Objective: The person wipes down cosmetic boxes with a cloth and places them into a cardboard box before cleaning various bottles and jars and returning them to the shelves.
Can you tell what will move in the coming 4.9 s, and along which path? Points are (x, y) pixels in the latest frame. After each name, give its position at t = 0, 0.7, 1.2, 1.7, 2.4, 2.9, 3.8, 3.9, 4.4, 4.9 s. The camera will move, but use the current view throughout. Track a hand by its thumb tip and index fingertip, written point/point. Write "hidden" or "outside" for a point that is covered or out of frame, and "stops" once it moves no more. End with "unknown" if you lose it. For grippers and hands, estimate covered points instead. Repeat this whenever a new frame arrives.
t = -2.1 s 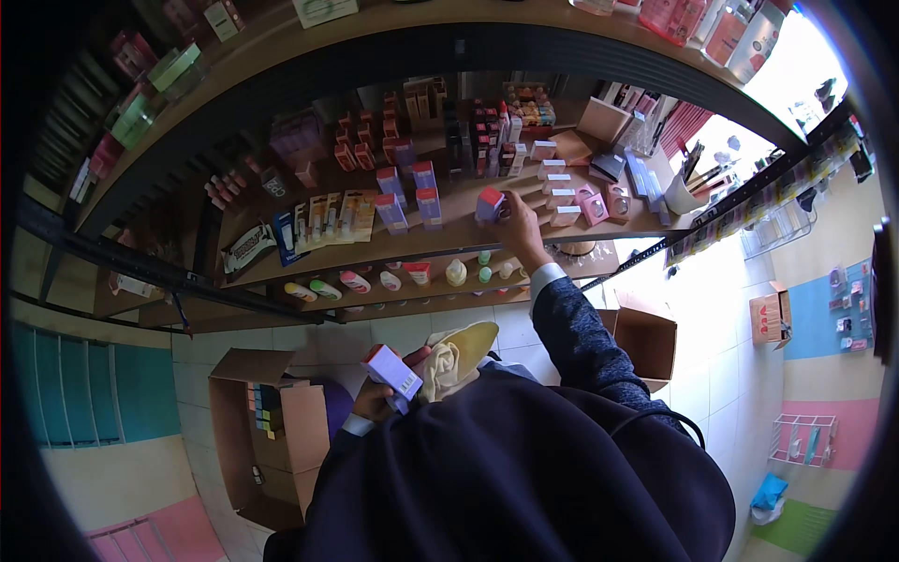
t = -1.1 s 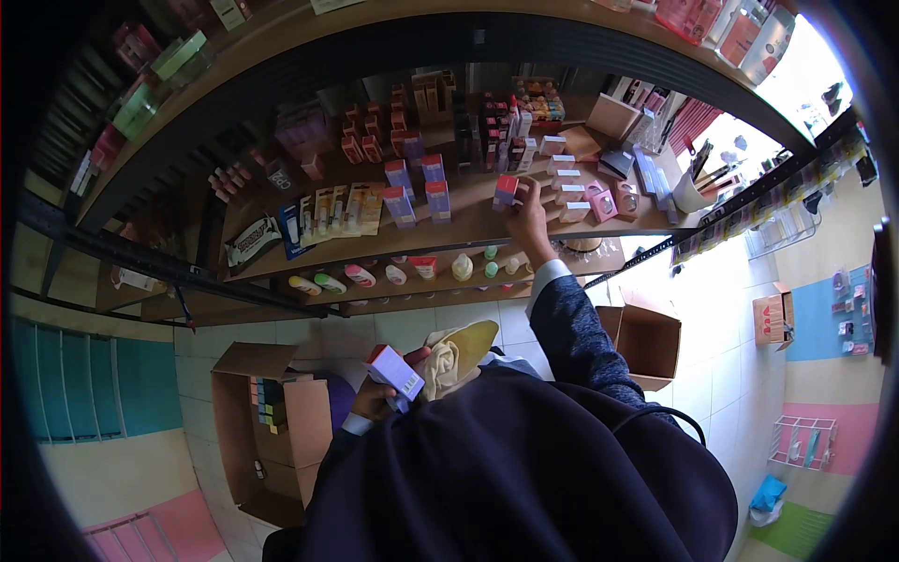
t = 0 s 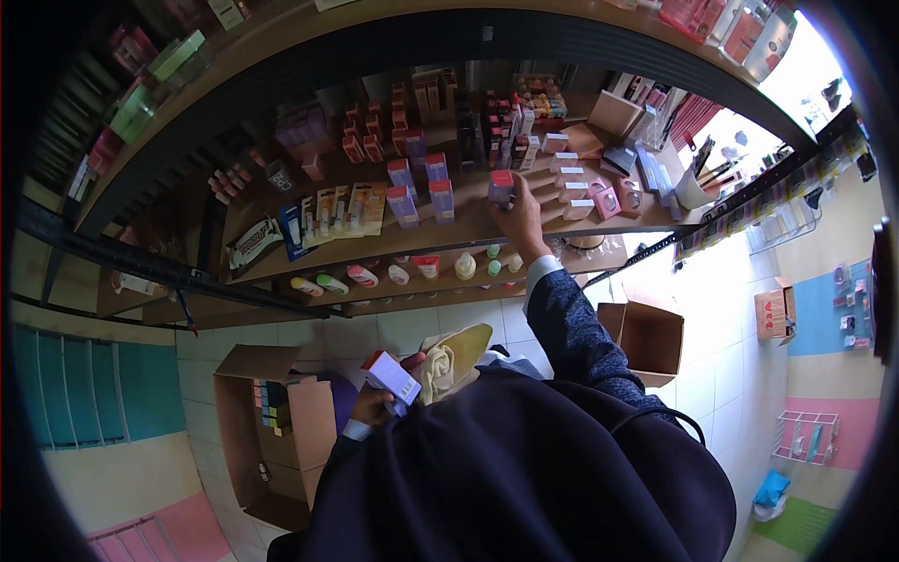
lilac box with red top: (392, 377) (395, 370) (430, 324) (431, 329) (470, 301) (526, 200) stops
lilac box with red top: (396, 406) (399, 402) (404, 342) (405, 349) (399, 347) (408, 358) (451, 316) (454, 317) (522, 258) (535, 166)
yellow cloth: (449, 362) (451, 359) (408, 288) (394, 290) (438, 325) (437, 324) (428, 278) (429, 276) (436, 333) (430, 335)
left hand: (391, 400)/(396, 358) (396, 393)/(402, 353) (437, 349)/(416, 320) (438, 350)/(414, 318) (431, 350)/(417, 328) (432, 352)/(415, 334) (393, 305)/(442, 284) (390, 305)/(439, 283) (371, 329)/(408, 312) (369, 341)/(401, 321)
right hand: (494, 200)/(513, 173) (491, 196)/(517, 169) (427, 347)/(430, 303) (418, 360)/(426, 306) (470, 315)/(473, 275) (537, 205)/(526, 187) (453, 342)/(450, 297) (461, 339)/(455, 294) (522, 277)/(520, 226) (538, 171)/(535, 157)

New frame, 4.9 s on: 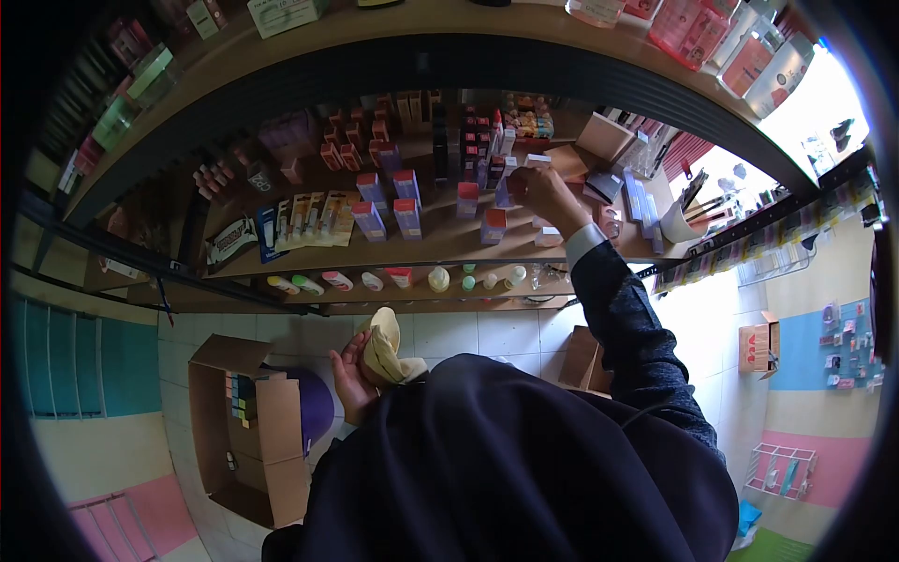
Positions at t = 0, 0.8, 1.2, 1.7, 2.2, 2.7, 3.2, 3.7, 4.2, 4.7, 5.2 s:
yellow cloth: (386, 351) (389, 354) (390, 355) (390, 355) (390, 355) (384, 358) (398, 355) (391, 359) (388, 362) (414, 366) (441, 397)
tray of multicolored cosmetics: (530, 118) (530, 118) (530, 118) (530, 118) (530, 118) hidden hidden hidden hidden hidden (447, 325)
right hand: (513, 194)/(511, 178) (514, 192)/(511, 173) (509, 192)/(515, 180) (515, 197)/(511, 177) (528, 142)/(527, 142) (518, 153)/(513, 152) (540, 159)/(539, 156) (540, 150)/(541, 148) (548, 162)/(550, 160) (576, 107)/(575, 106) (466, 277)/(466, 271)

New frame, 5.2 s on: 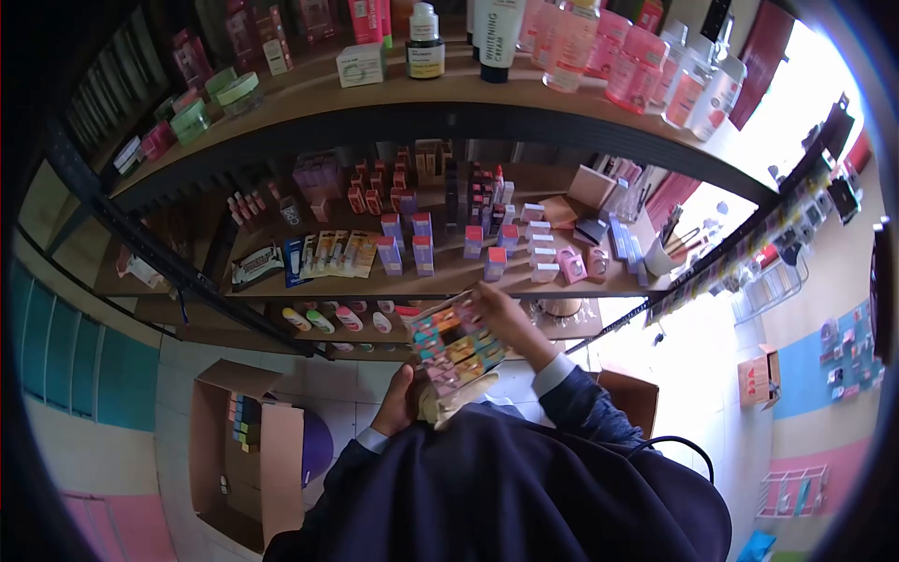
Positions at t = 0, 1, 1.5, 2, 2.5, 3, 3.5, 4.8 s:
yellow cloth: (449, 402) (511, 383) (501, 381) (499, 378) (508, 380) (509, 385) (512, 400) (516, 373)
tray of multicolored cosmetics: (455, 341) (460, 375) (449, 383) (447, 382) (458, 377) (456, 394) (460, 394) (487, 184)
pack of dark lipstick boxes: (486, 194) (486, 194) (486, 194) (492, 193) (529, 178) (515, 177) (510, 171) hidden
left hand: (405, 364)/(433, 351) (422, 408)/(441, 375) (411, 424)/(418, 389) (411, 425)/(419, 387) (429, 415)/(433, 382) (434, 434)/(438, 399) (440, 431)/(445, 398) (448, 360)/(483, 334)
right hand: (473, 300)/(473, 297) (530, 198)/(524, 200) (494, 206)/(494, 209) (493, 201)/(493, 206) (547, 176)/(549, 177) (543, 183)/(546, 185) (545, 170)/(547, 174) (513, 164)/(505, 164)

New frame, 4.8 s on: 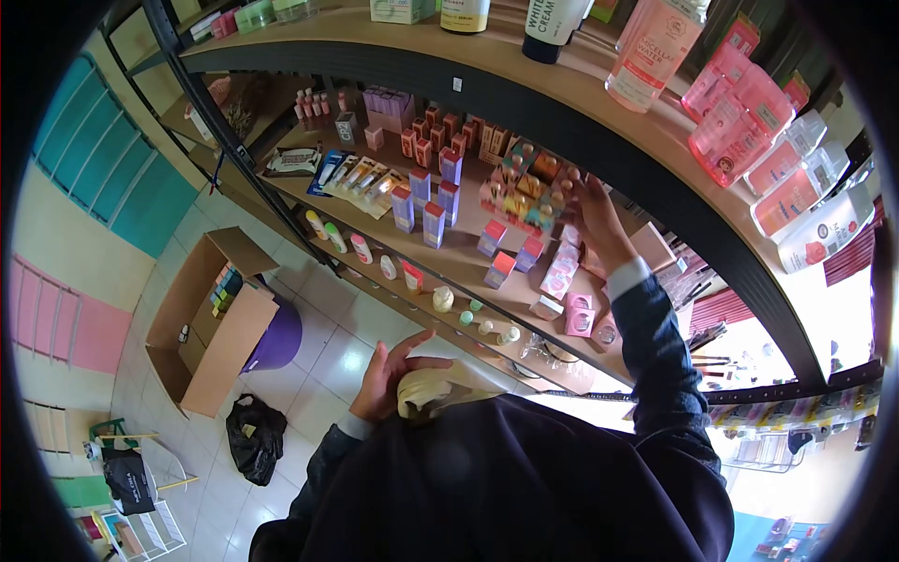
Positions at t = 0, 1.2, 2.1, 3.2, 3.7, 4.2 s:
yellow cloth: (438, 389) (422, 400) (442, 407) (433, 406) (433, 404) hidden
tray of multicolored cosmetics: (530, 187) (507, 196) stops
left hand: (376, 337)/(435, 333) (353, 360)/(410, 352) (382, 355)/(435, 356) (374, 357)/(424, 359) (375, 355)/(425, 357) unknown
right hand: (568, 179)/(561, 175) (531, 183)/(527, 180) (589, 244)/(588, 241) (569, 242)/(577, 226) (575, 253)/(581, 243) (571, 270)/(577, 251)

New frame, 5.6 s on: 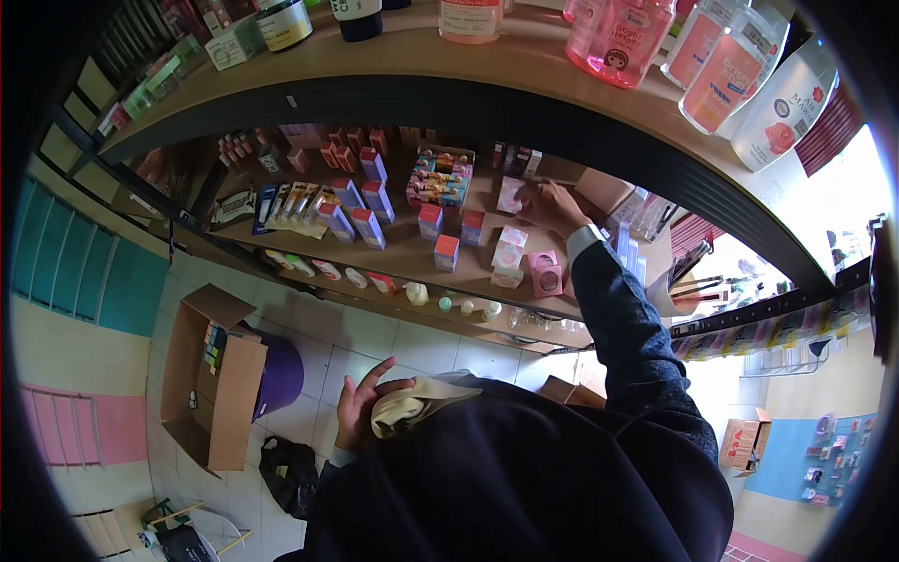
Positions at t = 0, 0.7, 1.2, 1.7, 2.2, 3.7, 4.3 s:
small pale pink box: (513, 237) (513, 237) (507, 215) stops
small pale pink box: (507, 257) (507, 257) (507, 257) (507, 257) (507, 257) (502, 236) (504, 230)
small pale pink box: (507, 277) (507, 277) (507, 277) (507, 277) (507, 277) (501, 247) (501, 246)
right hand: (522, 216)/(519, 196) (515, 252)/(510, 228) (514, 228)/(509, 202) (502, 263)/(497, 251) (474, 256)/(500, 246) (509, 246)/(513, 229) (555, 284)/(551, 248)

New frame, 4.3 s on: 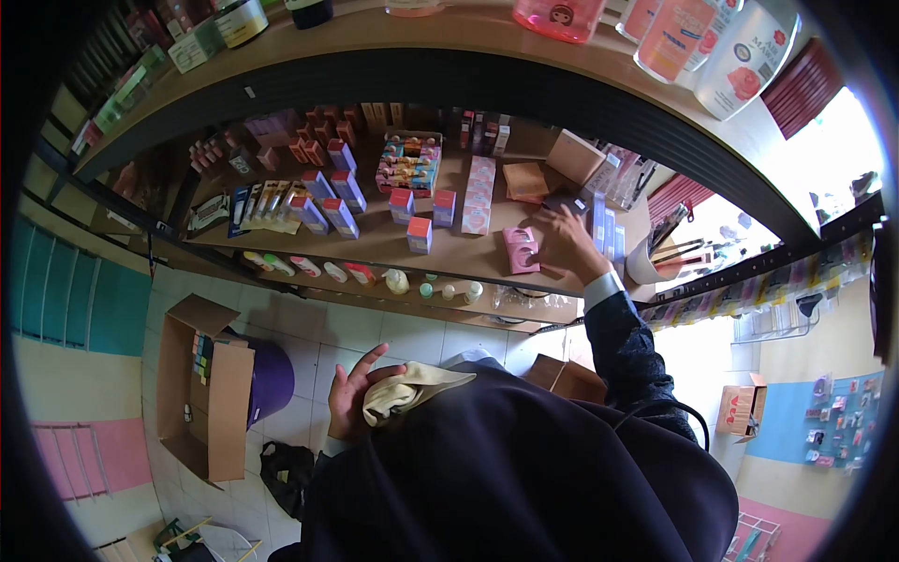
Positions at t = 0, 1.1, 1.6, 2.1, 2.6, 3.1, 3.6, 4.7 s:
yellow cloth: (406, 391) (414, 390) (374, 366) (239, 376) (190, 395) (187, 449) (191, 421) (160, 400)
blue carton: hidden hidden hidden (212, 352) (212, 352) (212, 352) (212, 352) (145, 352)
left hand: (331, 364)/(384, 348) (342, 359)/(397, 345) (353, 365)/(345, 334) (251, 394)/(224, 378) (229, 453)/(218, 440) (180, 463)/(186, 457) (183, 420)/(184, 419) (153, 397)/(155, 391)
right hand: (532, 257)/(525, 222) (533, 267)/(519, 235) (465, 283)/(458, 250) (248, 370)/(242, 358) (182, 369)/(179, 388) (195, 415)/(202, 412) (212, 375)/(214, 372) (159, 358)/(162, 346)

